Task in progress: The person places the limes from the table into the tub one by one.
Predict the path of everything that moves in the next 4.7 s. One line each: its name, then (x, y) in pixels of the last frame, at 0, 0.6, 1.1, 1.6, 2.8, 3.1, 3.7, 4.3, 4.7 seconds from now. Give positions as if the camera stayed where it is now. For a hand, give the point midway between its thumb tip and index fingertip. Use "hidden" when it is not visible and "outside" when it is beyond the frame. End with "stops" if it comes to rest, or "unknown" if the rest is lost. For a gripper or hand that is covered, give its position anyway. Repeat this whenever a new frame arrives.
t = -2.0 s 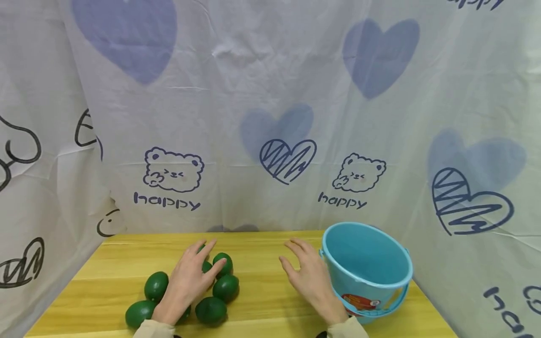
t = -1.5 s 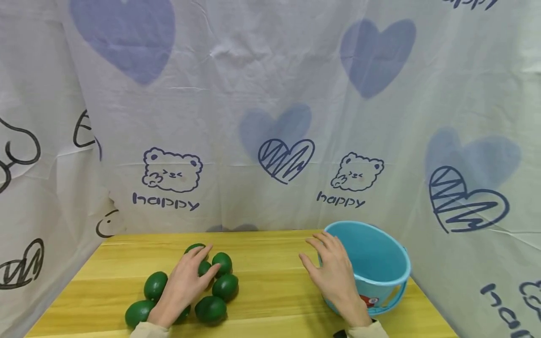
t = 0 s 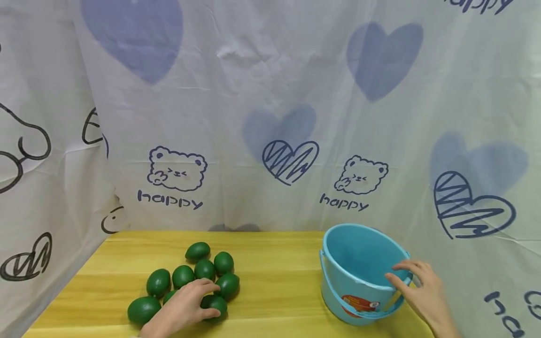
green lime: (214, 308) (214, 308) (213, 308) (216, 289) (257, 257) (267, 252) (289, 243) (312, 241) (323, 240)
left hand: (224, 295) (221, 303) (222, 302) (224, 282) (268, 252) (276, 248) (295, 240) (317, 237) (325, 236)
right hand: (381, 266) (383, 281) stops

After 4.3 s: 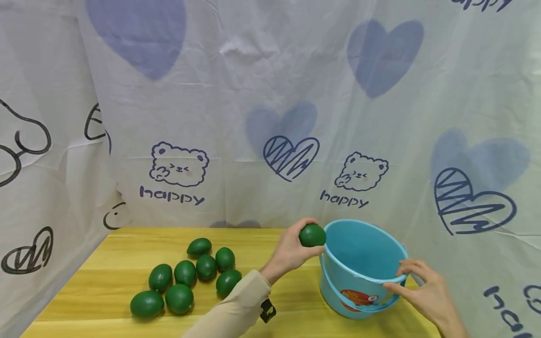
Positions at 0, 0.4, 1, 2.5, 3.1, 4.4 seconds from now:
green lime: (313, 237) (324, 235) (334, 241) (359, 263) hidden hidden
left hand: (318, 233) (326, 231) (335, 234) (335, 233) (330, 232) (270, 248)

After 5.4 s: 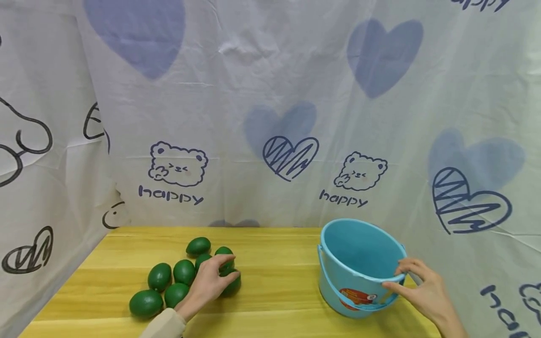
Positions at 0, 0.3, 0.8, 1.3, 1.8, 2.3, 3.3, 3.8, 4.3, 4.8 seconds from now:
green lime: (230, 284) (230, 284) (228, 281) (227, 280) (230, 271) (243, 259) (293, 239) (308, 234) (326, 232) (333, 237)
left hand: (238, 259) (234, 266) (229, 271) (229, 272) (236, 263) (253, 253) (300, 237) (310, 232) (326, 229) (332, 232)

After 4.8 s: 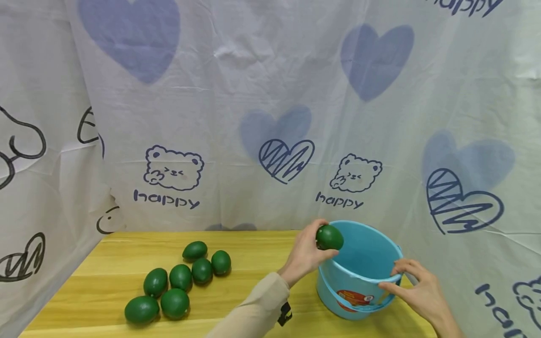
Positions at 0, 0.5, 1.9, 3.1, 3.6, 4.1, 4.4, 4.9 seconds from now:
green lime: (330, 238) (338, 262) hidden hidden hidden hidden hidden hidden
left hand: (329, 234) (328, 238) (320, 239) (278, 249) (257, 262) (228, 267) (205, 267) (163, 273)

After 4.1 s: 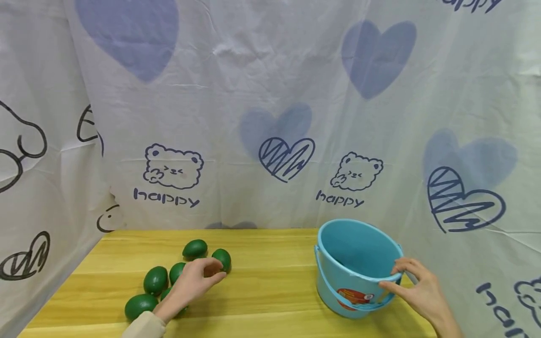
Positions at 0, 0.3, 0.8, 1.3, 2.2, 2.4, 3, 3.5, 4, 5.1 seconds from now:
green lime: (140, 307) (140, 307) (140, 307) (144, 310) (143, 304) (144, 295) (166, 270) (195, 254) (224, 246) (277, 235)
left hand: (228, 266) (205, 265) (163, 272) (153, 292) (154, 291) (158, 285) (179, 261) (209, 247) (233, 238) (283, 232)

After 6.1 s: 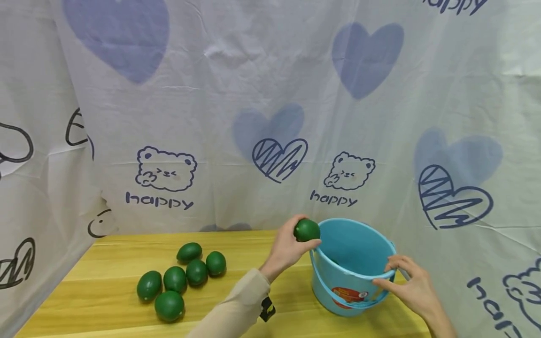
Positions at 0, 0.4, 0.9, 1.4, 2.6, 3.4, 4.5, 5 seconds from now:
green lime: (307, 231) (323, 236) (329, 241) (328, 241) (345, 267) stops
left hand: (311, 227) (324, 231) (330, 235) (329, 235) (327, 236) (299, 228) (241, 241) (211, 242)

